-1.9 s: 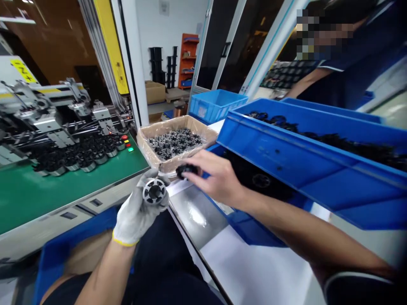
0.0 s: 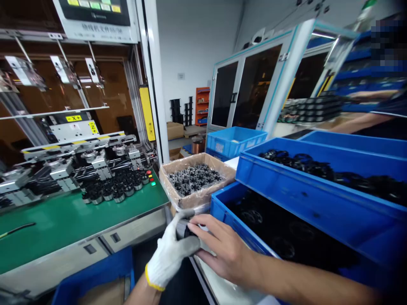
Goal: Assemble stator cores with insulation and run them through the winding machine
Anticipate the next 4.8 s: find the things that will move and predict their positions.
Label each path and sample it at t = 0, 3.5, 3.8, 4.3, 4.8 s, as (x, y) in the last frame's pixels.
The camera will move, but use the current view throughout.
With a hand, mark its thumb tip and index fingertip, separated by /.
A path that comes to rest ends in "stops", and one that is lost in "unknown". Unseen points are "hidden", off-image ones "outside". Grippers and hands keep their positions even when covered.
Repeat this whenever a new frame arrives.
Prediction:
silver slotted stator core: (182, 230) hidden (185, 227) (191, 227) (187, 229)
black plastic insulation cap: (190, 230) hidden (181, 226) (184, 225) hidden
black plastic insulation cap: hidden (212, 225) (210, 231) (204, 232) (199, 234)
right hand: (199, 243)/(189, 229) (214, 222)/(205, 222) (213, 222)/(208, 224) (211, 241)/(202, 225) (204, 246)/(200, 224)

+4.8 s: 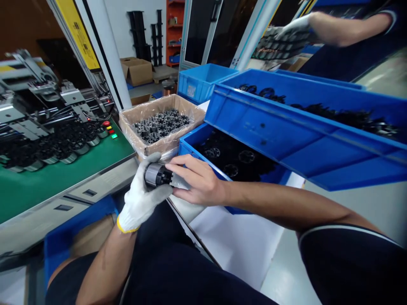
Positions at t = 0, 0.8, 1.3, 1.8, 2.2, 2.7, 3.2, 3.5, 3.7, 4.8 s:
silver slotted stator core: (153, 175) (152, 175) (157, 172) (160, 178) (163, 185) (164, 184) (162, 183) (165, 182) (166, 184) (54, 148)
black plastic insulation cap: (164, 176) (164, 175) (165, 175) (164, 185) (163, 196) hidden hidden hidden hidden hidden
left hand: (168, 185)/(156, 157) (164, 180)/(155, 159) (156, 168)/(156, 154) unknown
right hand: (169, 185)/(164, 167) (166, 186)/(162, 167) (166, 183)/(163, 162) (178, 175)/(167, 158) (168, 195)/(165, 175) (170, 187)/(166, 169) (169, 187)/(163, 166) (171, 187)/(163, 176) (171, 188)/(162, 177) (190, 150)/(185, 143)

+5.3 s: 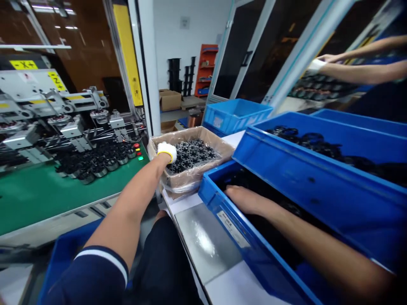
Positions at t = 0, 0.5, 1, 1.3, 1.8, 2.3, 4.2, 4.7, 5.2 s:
silver slotted stator core: hidden hidden (132, 202) (140, 214) (151, 211) (159, 225) (158, 223) (148, 231) (139, 229)
black plastic insulation cap: hidden hidden (226, 176) (175, 227) (177, 225) (172, 232) (147, 220) (143, 226) (135, 226)
left hand: (176, 157)/(172, 152) (186, 150)/(180, 147) (114, 193)/(136, 183) (115, 201)/(147, 191) (162, 231)/(149, 199) (178, 251)/(170, 200) (157, 241)/(163, 202) (137, 236)/(160, 206) (138, 235)/(150, 202)
right hand: (225, 199)/(225, 203) (236, 196)/(235, 202) (215, 182)/(222, 180) (169, 240)/(171, 210) (170, 241)/(172, 216) (171, 243)/(169, 221) unknown

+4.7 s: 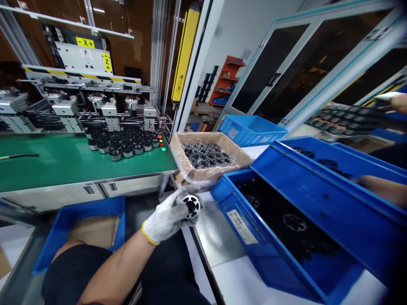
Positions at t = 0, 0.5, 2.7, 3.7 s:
silver slotted stator core: (191, 206) (182, 203) (206, 187) (208, 215)
black plastic insulation cap: (186, 202) (178, 200) hidden (209, 204)
left hand: (186, 206)/(198, 190) (186, 206)/(188, 184) (214, 192)/(199, 177) (214, 228)/(205, 187)

